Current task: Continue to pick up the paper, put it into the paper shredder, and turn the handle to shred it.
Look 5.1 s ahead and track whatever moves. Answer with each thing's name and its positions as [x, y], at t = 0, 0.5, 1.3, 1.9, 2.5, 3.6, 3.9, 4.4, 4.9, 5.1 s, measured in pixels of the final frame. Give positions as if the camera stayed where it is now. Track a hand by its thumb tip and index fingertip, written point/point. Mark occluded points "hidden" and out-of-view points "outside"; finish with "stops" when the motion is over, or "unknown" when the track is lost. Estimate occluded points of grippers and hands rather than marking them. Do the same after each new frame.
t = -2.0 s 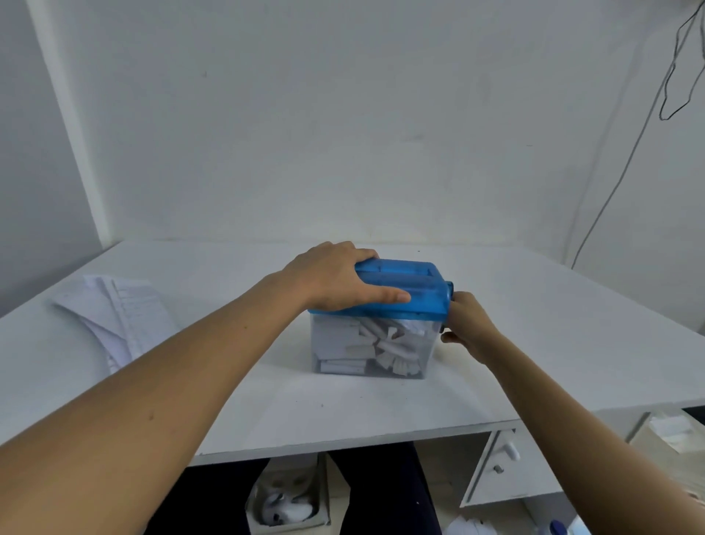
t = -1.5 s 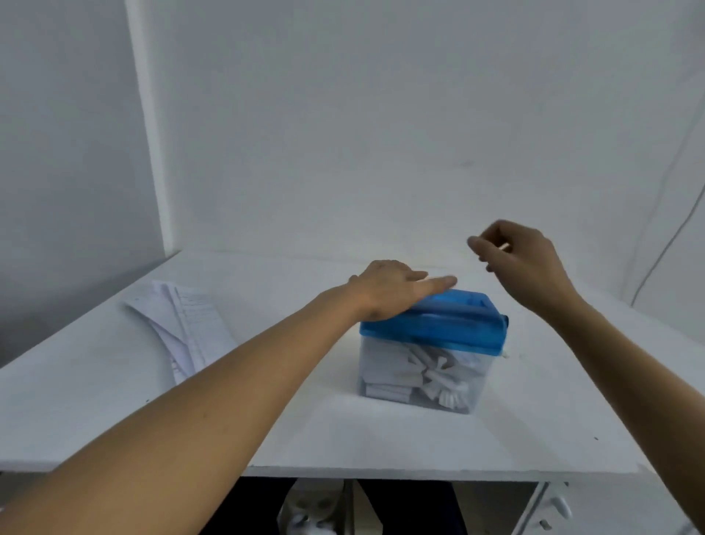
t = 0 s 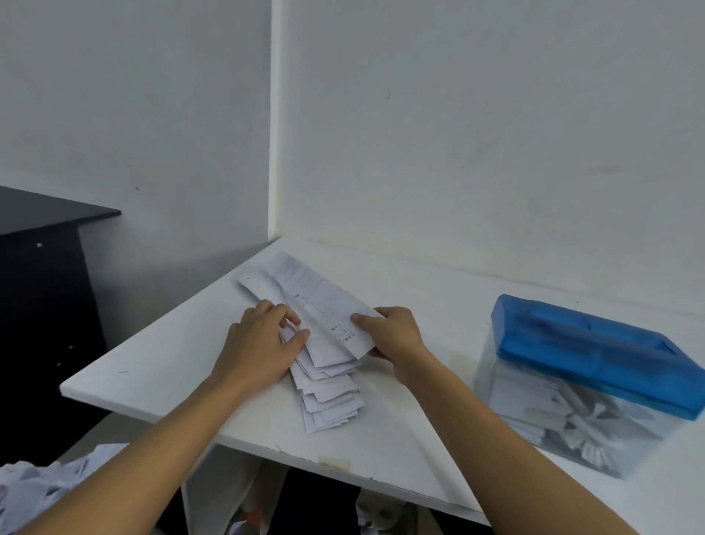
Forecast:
white handwritten paper strips: [319, 302] [322, 323] [388, 264] [563, 220] [602, 278] [598, 280] [603, 285] stops
left hand: [306, 328]/[298, 328] [323, 313]/[313, 316] [383, 251]/[392, 247] [544, 238]/[547, 224] [575, 275]/[567, 268] [560, 292]/[560, 257] [562, 301]/[561, 273] [558, 301]/[554, 288] [549, 301]/[553, 293] [550, 302]/[551, 293]
right hand: [354, 317]/[356, 324] [336, 318]/[337, 317] [395, 271]/[371, 263] [560, 213]/[538, 211] [577, 294]/[572, 267] [575, 304]/[570, 273] [577, 313]/[570, 287] [588, 314]/[581, 291] [571, 310]/[580, 295] [575, 299]/[576, 287]

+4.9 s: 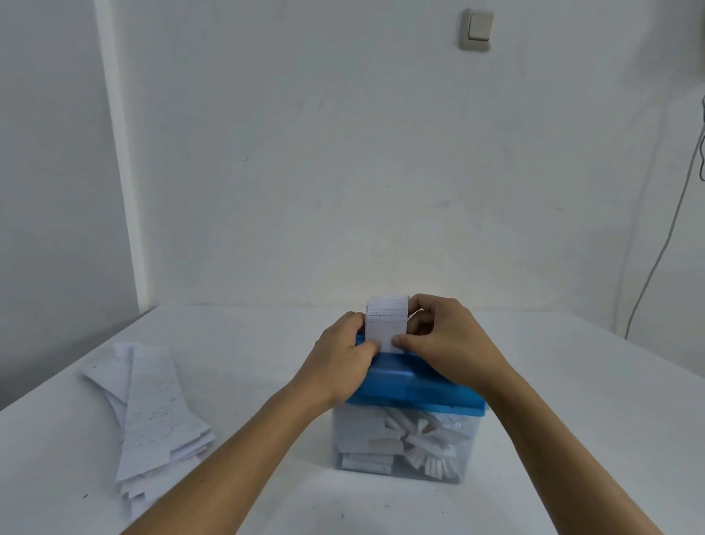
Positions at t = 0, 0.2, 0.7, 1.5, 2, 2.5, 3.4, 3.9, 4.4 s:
white handwritten paper strips: [387, 321] [385, 319] [384, 334] [407, 346] [436, 333] stops
blue shredder crank handle with white knob: hidden hidden [489, 388] [501, 349] [495, 408] [512, 374] [505, 426] [500, 343] [496, 362]
left hand: [375, 334]/[381, 325] [375, 334]/[379, 325] [371, 337]/[378, 342] [380, 340]/[391, 338] [432, 364]/[394, 338] [434, 364]/[403, 357] [435, 363]/[399, 329] [436, 364]/[399, 328] [441, 378]/[396, 329]
right hand: [390, 339]/[395, 324] [388, 329]/[391, 317] [481, 426]/[467, 376] [491, 322]/[505, 334] [481, 404]/[467, 418] [521, 362]/[520, 393] [502, 404]/[509, 453] [501, 293]/[499, 332] [468, 339]/[485, 343]

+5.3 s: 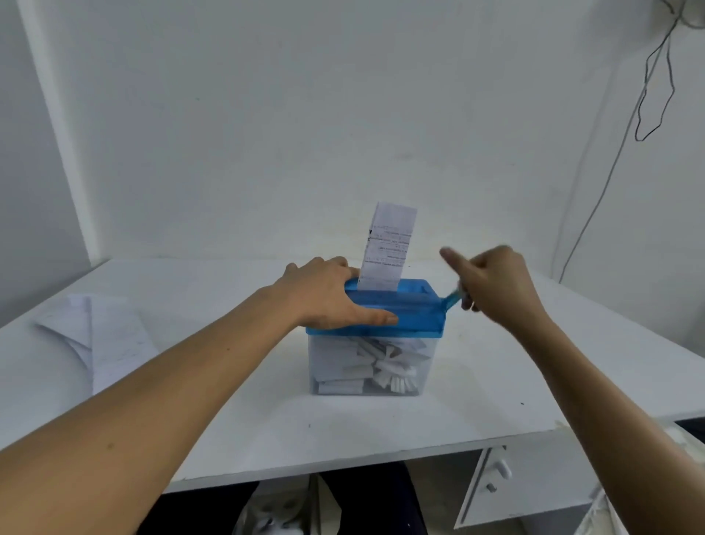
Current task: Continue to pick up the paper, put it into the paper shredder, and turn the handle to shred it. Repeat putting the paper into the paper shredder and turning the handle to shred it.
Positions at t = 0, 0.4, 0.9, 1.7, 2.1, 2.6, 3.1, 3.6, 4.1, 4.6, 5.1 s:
blue shredder crank handle with white knob: [455, 297] [449, 316] [450, 349] [447, 303] [443, 339] [460, 322] [454, 305] [442, 340] [439, 271] [438, 316] hidden
left hand: [397, 314]/[372, 276] [399, 320]/[376, 284] [409, 325]/[390, 288] [410, 324]/[387, 289] [412, 321]/[375, 304] [409, 322]/[381, 291] [413, 328]/[386, 284] [404, 316]/[376, 278] [399, 312]/[372, 271] [397, 267]/[373, 268] [281, 278]/[285, 273]
right hand: [445, 248]/[455, 291] [425, 284]/[430, 317] [459, 328]/[447, 365] [427, 272]/[435, 299] [437, 342]/[436, 365] [453, 326]/[478, 360] [431, 272]/[442, 290] [442, 313]/[446, 353] [433, 249]/[433, 265] [429, 304]/[424, 311] [334, 236]/[330, 235]

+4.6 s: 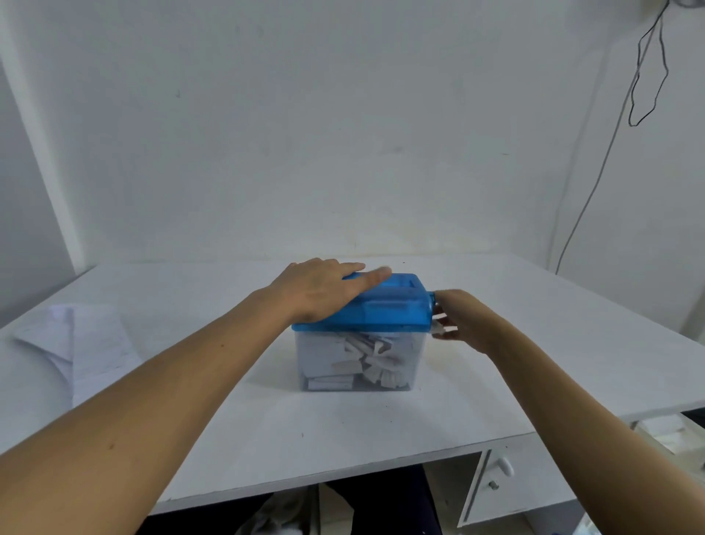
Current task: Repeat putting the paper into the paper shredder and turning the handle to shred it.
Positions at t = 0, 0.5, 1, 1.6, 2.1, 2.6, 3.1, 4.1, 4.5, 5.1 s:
white handwritten paper strips: [101, 349] [101, 349] [101, 349] [120, 367] [120, 359] [128, 364] [147, 336] [344, 200] [391, 236] [393, 257]
paper strip with dense dark writing: hidden hidden hidden hidden hidden [111, 349] [119, 360] [125, 356] stops
left hand: [388, 266]/[364, 266] [266, 281]/[272, 275] [57, 374]/[56, 378] [85, 379]/[62, 407] [94, 355]/[106, 355] [122, 357]/[111, 384] [84, 327]/[83, 347] [346, 200]/[348, 177] [388, 250]/[388, 231] [386, 270]/[380, 272]
right hand: [424, 301]/[419, 308] [321, 235]/[317, 234] [114, 356]/[138, 346] [133, 359]/[143, 371] [134, 344]/[123, 348] [148, 345]/[146, 341] [156, 325]/[145, 311] [356, 215]/[354, 219] [398, 258]/[399, 272] [398, 262]/[399, 270]

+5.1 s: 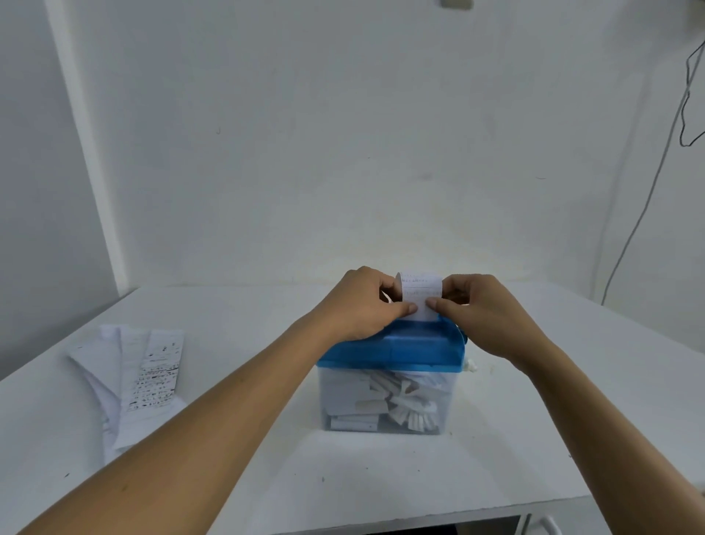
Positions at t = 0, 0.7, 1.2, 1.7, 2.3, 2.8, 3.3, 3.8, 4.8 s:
white handwritten paper strips: [421, 296] [418, 300] [430, 275] stops
blue shredder crank handle with white knob: [467, 361] [466, 354] [468, 362] [479, 352] [475, 345] [479, 387] [486, 308] [475, 377] [476, 317]
left hand: [413, 304]/[408, 306] [410, 307]/[408, 305] [454, 336]/[418, 308] [457, 341]/[420, 323] [460, 359]/[427, 328] [464, 358]/[425, 328] [465, 358]/[429, 324] [467, 358]/[428, 322] [462, 361]/[431, 319]
right hand: [427, 296]/[427, 304] [467, 381]/[441, 348] [449, 409]/[441, 358] [466, 365]/[471, 326] [450, 309]/[459, 330] [476, 375]/[476, 419] [470, 270]/[476, 303] [466, 358]/[460, 395] [469, 269]/[467, 304]

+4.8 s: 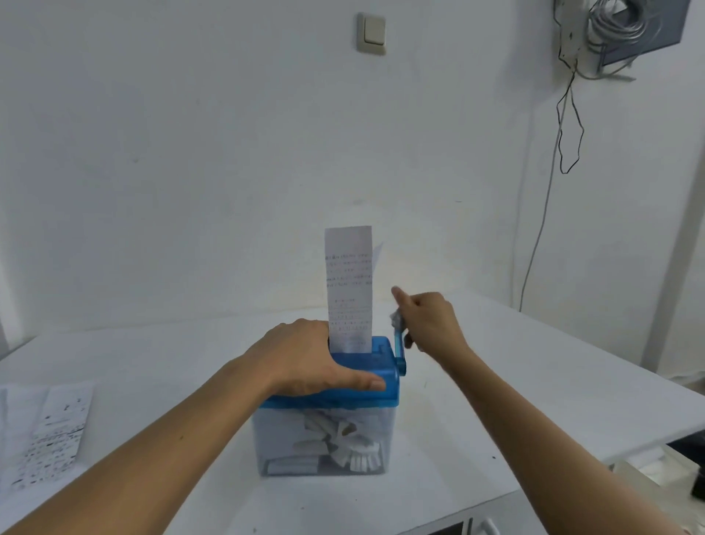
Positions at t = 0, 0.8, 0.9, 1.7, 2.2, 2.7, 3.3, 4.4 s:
blue shredder crank handle with white knob: [399, 336] [406, 401] [409, 392] [399, 346] [403, 367] [408, 360] [400, 326] [411, 378]
left hand: [387, 381]/[362, 341] [389, 381]/[352, 335] [388, 380]/[353, 339] [388, 373]/[348, 346] [366, 388]/[342, 347] [368, 385]/[342, 342] [371, 381]/[342, 338] [371, 382]/[343, 352]
right hand: [394, 290]/[395, 323] [410, 418]/[406, 421] [412, 401]/[416, 410] [393, 351]/[395, 353] [384, 400]/[394, 397] [419, 362]/[445, 366] [406, 307]/[407, 304] [414, 396]/[419, 382]

